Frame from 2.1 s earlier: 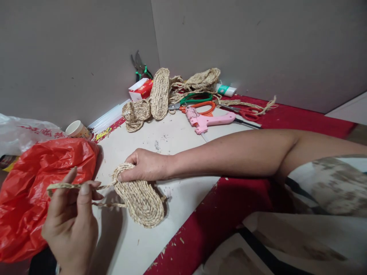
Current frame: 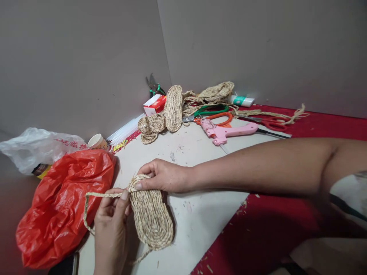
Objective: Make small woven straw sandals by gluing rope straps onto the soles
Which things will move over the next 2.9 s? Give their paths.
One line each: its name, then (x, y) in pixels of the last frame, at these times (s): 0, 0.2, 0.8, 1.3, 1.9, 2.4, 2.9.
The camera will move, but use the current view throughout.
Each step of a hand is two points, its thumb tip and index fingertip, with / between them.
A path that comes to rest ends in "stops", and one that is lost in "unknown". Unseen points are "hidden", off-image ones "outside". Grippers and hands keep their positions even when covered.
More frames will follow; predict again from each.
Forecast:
oval woven straw sole: (151, 214) (150, 211) (152, 179) (156, 187) (176, 231) (182, 236) (182, 236)
braided straw rope: (87, 202) (86, 203) (96, 194) (98, 220) (122, 217) (114, 204) (118, 205)
left hand: (126, 193)/(123, 192) (126, 193)/(123, 192) (121, 186)/(124, 186) (157, 228)/(151, 230) (129, 258)/(125, 250) (133, 224)/(135, 228) (138, 221)/(139, 222)
right hand: (132, 192)/(136, 190) (132, 186)/(138, 190) (137, 150)/(147, 157) (131, 159)/(139, 165) (141, 210)/(147, 215) (139, 227)/(130, 218) (146, 221)/(143, 217)

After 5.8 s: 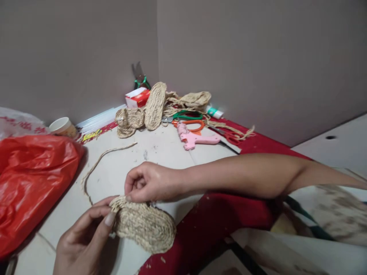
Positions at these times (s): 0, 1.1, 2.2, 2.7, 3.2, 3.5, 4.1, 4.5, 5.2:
oval woven straw sole: (143, 225) (140, 243) (140, 256) (141, 259) (142, 259) (142, 259) (142, 252) (129, 248) (123, 244)
braided straw rope: (86, 182) (87, 186) (91, 189) (91, 189) (91, 189) (91, 190) (91, 190) (92, 191) (98, 198)
left hand: (113, 219)/(110, 216) (122, 223)/(118, 222) (128, 227)/(124, 227) (131, 228)/(126, 232) (125, 226)/(121, 229) (129, 228)/(126, 234) (126, 223)/(124, 217) (82, 219)/(84, 209) (91, 230)/(87, 216)
right hand: (128, 203)/(127, 200) (135, 216)/(134, 211) (134, 221)/(135, 217) (132, 222)/(135, 220) (138, 222)/(134, 219) (136, 223)/(133, 219) (134, 216)/(135, 214) (130, 194)/(132, 195) (127, 188)/(128, 188)

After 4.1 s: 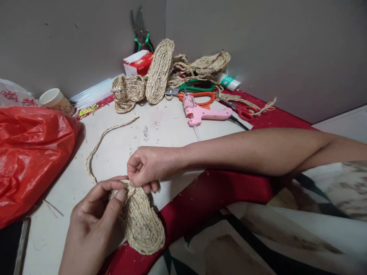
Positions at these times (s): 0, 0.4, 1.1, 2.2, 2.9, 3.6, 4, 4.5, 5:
oval woven straw sole: (140, 218) (128, 214) (122, 211) (118, 193) stops
braided straw rope: (88, 163) (88, 164) (95, 171) (109, 154) (110, 166) (117, 153) (116, 154) (115, 155) (108, 153)
left hand: (125, 194)/(123, 188) (80, 190)/(82, 181) (91, 199)/(85, 187) (87, 195)/(78, 183) unknown
right hand: (133, 187)/(134, 186) (128, 168)/(131, 168) (125, 162)/(126, 162) (121, 160)/(125, 163) (120, 169)/(124, 160) (123, 166)/(125, 164) (124, 168)/(126, 165) (126, 167)/(120, 155) (125, 167)/(122, 160)

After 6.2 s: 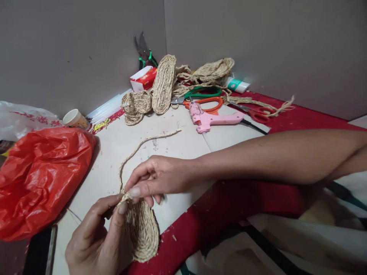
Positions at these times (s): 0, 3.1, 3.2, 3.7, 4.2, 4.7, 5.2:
braided straw rope: (121, 176) (116, 182) stops
pink hot glue gun: (209, 119) (252, 91) (230, 126) (165, 188) (164, 192) (165, 193) (168, 195)
left hand: (124, 207)/(121, 199) (121, 195)/(126, 205) (123, 195)/(127, 202) (127, 198)/(130, 193) (128, 198)/(131, 189) (127, 197)/(129, 198) (126, 196)/(129, 199)
right hand: (131, 196)/(130, 200) (242, 112)/(208, 113) (227, 141)/(189, 138) (167, 210)/(153, 201) (167, 208)/(170, 198) (168, 209)/(175, 196) (169, 209)/(177, 195)

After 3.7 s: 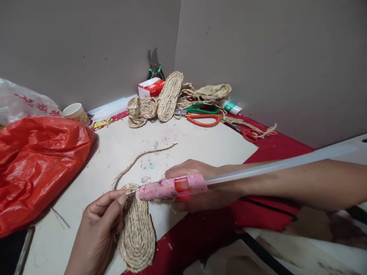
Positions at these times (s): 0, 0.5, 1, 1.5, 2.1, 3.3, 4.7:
braided straw rope: (115, 180) (116, 181) (116, 180) (116, 180) (116, 181) (116, 181) (113, 189)
pink hot glue gun: (173, 188) (171, 192) (172, 193) (173, 196) (174, 198) (197, 137) (200, 140)
left hand: (126, 197)/(128, 193) (127, 197)/(128, 189) (126, 197)/(126, 198) (125, 195)/(126, 199) (124, 194)/(124, 199) (128, 199)/(128, 202) (136, 206)/(138, 218)
right hand: (172, 210)/(155, 202) (171, 209)/(173, 200) (171, 211)/(178, 199) (171, 211)/(178, 198) (172, 212)/(180, 199) (203, 144)/(204, 136) (148, 215)/(151, 214)

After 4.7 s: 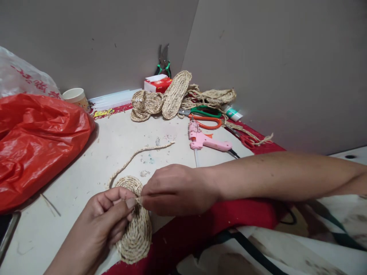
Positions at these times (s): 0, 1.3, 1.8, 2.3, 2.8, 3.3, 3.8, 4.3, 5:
braided straw rope: (112, 179) (112, 180) (113, 181) (113, 178) (117, 173) (138, 203) (136, 223) (133, 227) (140, 230)
left hand: (135, 197)/(135, 209) (127, 218)/(132, 198) (128, 218)/(135, 204) (138, 202)/(137, 220) (126, 224)/(135, 193) (132, 211)/(134, 205) (138, 208)/(139, 222) (110, 204)/(113, 174) (135, 205)/(136, 207)
right hand: (148, 206)/(149, 207) (143, 198)/(143, 197) (148, 200)/(144, 200) (153, 212)/(153, 209) (140, 185)/(143, 187) (144, 199)/(143, 198) (152, 211)/(152, 212) (140, 174)/(144, 175) (150, 200)/(143, 198)

